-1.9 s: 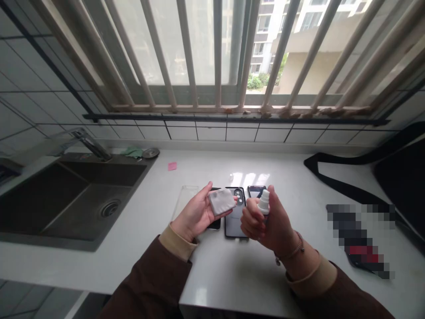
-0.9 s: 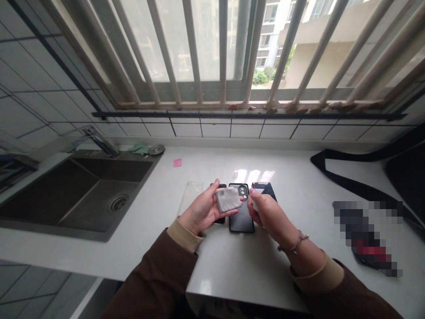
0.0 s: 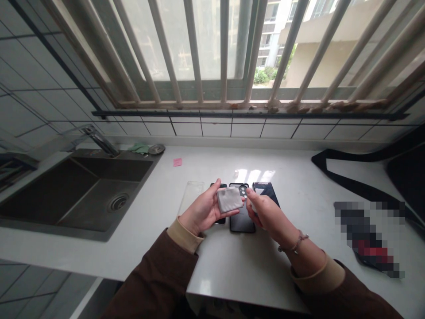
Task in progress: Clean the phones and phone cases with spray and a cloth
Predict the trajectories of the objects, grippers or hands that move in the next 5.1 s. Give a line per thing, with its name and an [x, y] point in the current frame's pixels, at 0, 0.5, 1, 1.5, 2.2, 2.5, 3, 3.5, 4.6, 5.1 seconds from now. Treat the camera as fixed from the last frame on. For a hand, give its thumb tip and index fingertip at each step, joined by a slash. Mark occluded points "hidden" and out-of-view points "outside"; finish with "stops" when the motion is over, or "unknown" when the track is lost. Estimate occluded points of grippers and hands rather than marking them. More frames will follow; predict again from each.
grey cleaning cloth: [230, 198] [230, 200] [229, 197] [219, 182] [225, 189] [230, 194] [230, 195] [227, 193] [219, 196] [219, 188]
small white spray bottle: [250, 198] [255, 201] [250, 168] [245, 170] [240, 172] [231, 173] [232, 175] [230, 173] [225, 174] [230, 159]
left hand: [222, 180]/[240, 190] [237, 196]/[240, 196] [229, 186]/[235, 188] [215, 176]/[224, 174] [219, 178]/[229, 178] [224, 183]/[234, 185] [226, 183]/[236, 185] [223, 181]/[231, 184] [221, 180]/[230, 183] [213, 180]/[221, 180]
right hand: [247, 188]/[257, 218] [254, 183]/[250, 202] [248, 155]/[245, 168] [221, 183]/[226, 201] [242, 152]/[233, 163] [234, 158]/[220, 169] [239, 178]/[235, 181] [238, 154]/[240, 157] [219, 175]/[226, 162] [228, 162]/[229, 151]

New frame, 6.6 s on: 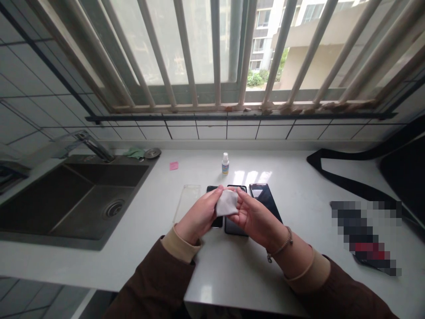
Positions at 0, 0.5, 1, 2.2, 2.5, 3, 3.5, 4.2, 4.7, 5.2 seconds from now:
grey cleaning cloth: [226, 203] [233, 192] [239, 188] [224, 203] [214, 210] [248, 184] [232, 189] [213, 214] [255, 178] [223, 205]
clear phone case: [187, 201] [190, 201] [211, 193] [227, 208] [217, 197] [215, 199] [229, 212] [221, 201] [221, 206] [222, 213]
left hand: [224, 185]/[235, 189] [180, 201]/[178, 202] [209, 189]/[211, 192] [218, 189]/[230, 182] [208, 185]/[212, 176] [207, 184]/[219, 179] [224, 192]/[232, 184] [214, 186]/[218, 179] [213, 187]/[225, 186] [222, 192]/[231, 186]
right hand: [235, 189]/[225, 190] [248, 184]/[232, 184] [249, 185]/[242, 178] [229, 211]/[219, 197] [220, 224]/[210, 215] [258, 180]/[251, 178] [232, 204]/[228, 191] [226, 224]/[213, 227] [258, 180]/[251, 180] [227, 213]/[220, 209]

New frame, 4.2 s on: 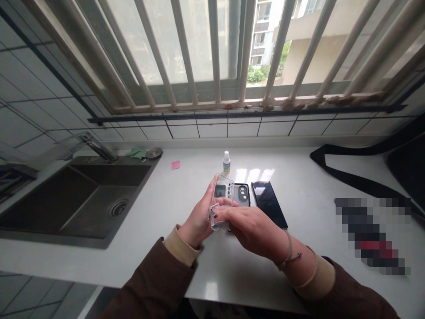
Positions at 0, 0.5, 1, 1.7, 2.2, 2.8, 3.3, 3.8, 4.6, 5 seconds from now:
grey cleaning cloth: [214, 213] [257, 175] [225, 204] [234, 199] [229, 195] [244, 184] [231, 193] [222, 206] [259, 175] [241, 185]
clear phone case: [222, 199] [223, 204] [224, 212] [220, 202] [223, 206] [221, 200] [225, 207] [213, 191] [227, 212] [225, 220]
left hand: [215, 184]/[219, 177] [215, 185]/[227, 184] [224, 191]/[232, 184] [219, 186]/[227, 181] [220, 188]/[224, 179] [215, 184]/[216, 177] [222, 188]/[227, 178] [207, 181]/[206, 173] [223, 194]/[240, 200] [226, 200]/[243, 206]
right hand: [228, 222]/[215, 225] [260, 178]/[253, 178] [229, 211]/[222, 207] [242, 196]/[233, 200] [235, 207]/[221, 201] [252, 185]/[244, 189] [237, 201]/[227, 196] [230, 212]/[220, 210] [263, 175]/[253, 173] [249, 183]/[238, 180]

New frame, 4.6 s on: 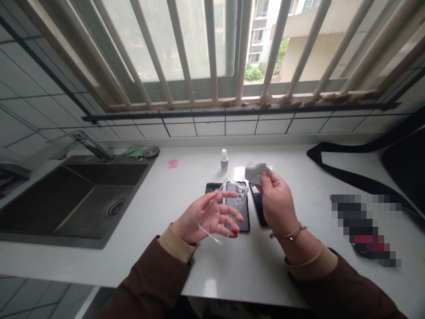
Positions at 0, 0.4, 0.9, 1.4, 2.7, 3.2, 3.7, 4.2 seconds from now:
grey cleaning cloth: [256, 173] [238, 183] [249, 178] [239, 182] [223, 198] [215, 208] [239, 187] [234, 186]
clear phone case: [224, 210] [222, 218] [218, 205] [221, 207] [201, 186] [191, 184] [203, 188] [223, 216]
left hand: [220, 192]/[238, 198] [223, 198]/[241, 204] [216, 190]/[230, 192] [218, 189]/[231, 192] [188, 180]/[202, 168] [185, 196]/[192, 168] [192, 178]/[211, 174] [226, 197]/[244, 208]
right hand: [260, 173]/[250, 171] [246, 180]/[235, 178] [253, 174]/[246, 175] [244, 184]/[235, 182] [226, 196]/[218, 195] [219, 205]/[213, 208] [242, 183]/[235, 182] [243, 188]/[233, 186]

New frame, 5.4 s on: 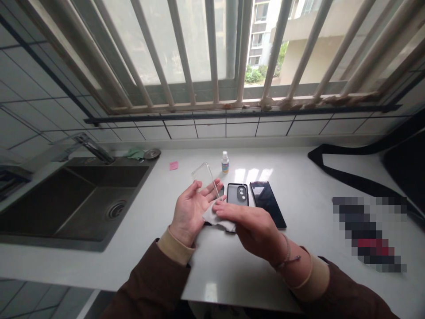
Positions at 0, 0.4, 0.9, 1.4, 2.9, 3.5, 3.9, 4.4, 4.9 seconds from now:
grey cleaning cloth: [218, 216] [243, 190] [247, 185] [240, 192] [254, 180] [209, 218] [246, 182] [213, 219] [243, 186]
clear phone case: [207, 189] [209, 195] [218, 208] [214, 205] [213, 210] [211, 204] [215, 210] [205, 205] [211, 218]
left hand: [201, 182]/[201, 188] [196, 178]/[205, 173] [210, 185]/[235, 195] [214, 190]/[230, 189] [206, 182]/[221, 182] [202, 183]/[216, 183] [212, 187]/[227, 188] [199, 186]/[208, 179] [213, 187]/[239, 206]
right hand: [232, 221]/[215, 212] [246, 184]/[240, 183] [249, 180]/[244, 181] [244, 182]/[234, 187] [258, 182]/[249, 175] [222, 228]/[205, 229] [247, 191]/[239, 180] [223, 233]/[206, 236] [249, 188]/[241, 182]

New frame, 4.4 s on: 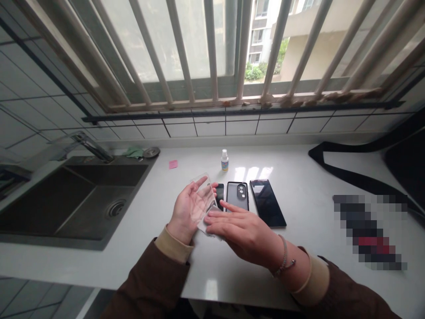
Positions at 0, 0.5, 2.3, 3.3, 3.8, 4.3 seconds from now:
grey cleaning cloth: [212, 218] [243, 184] [215, 240] [218, 232] stops
clear phone case: [205, 204] [211, 216] hidden hidden hidden hidden
black phone with light rim: [218, 195] [218, 195] [218, 195] [218, 195] [212, 202] [207, 198]
left hand: [199, 184]/[208, 177] [213, 186]/[239, 204] unknown
right hand: [223, 232]/[206, 235] [249, 186]/[241, 180] [222, 240]/[211, 240] [222, 237]/[219, 233] stops

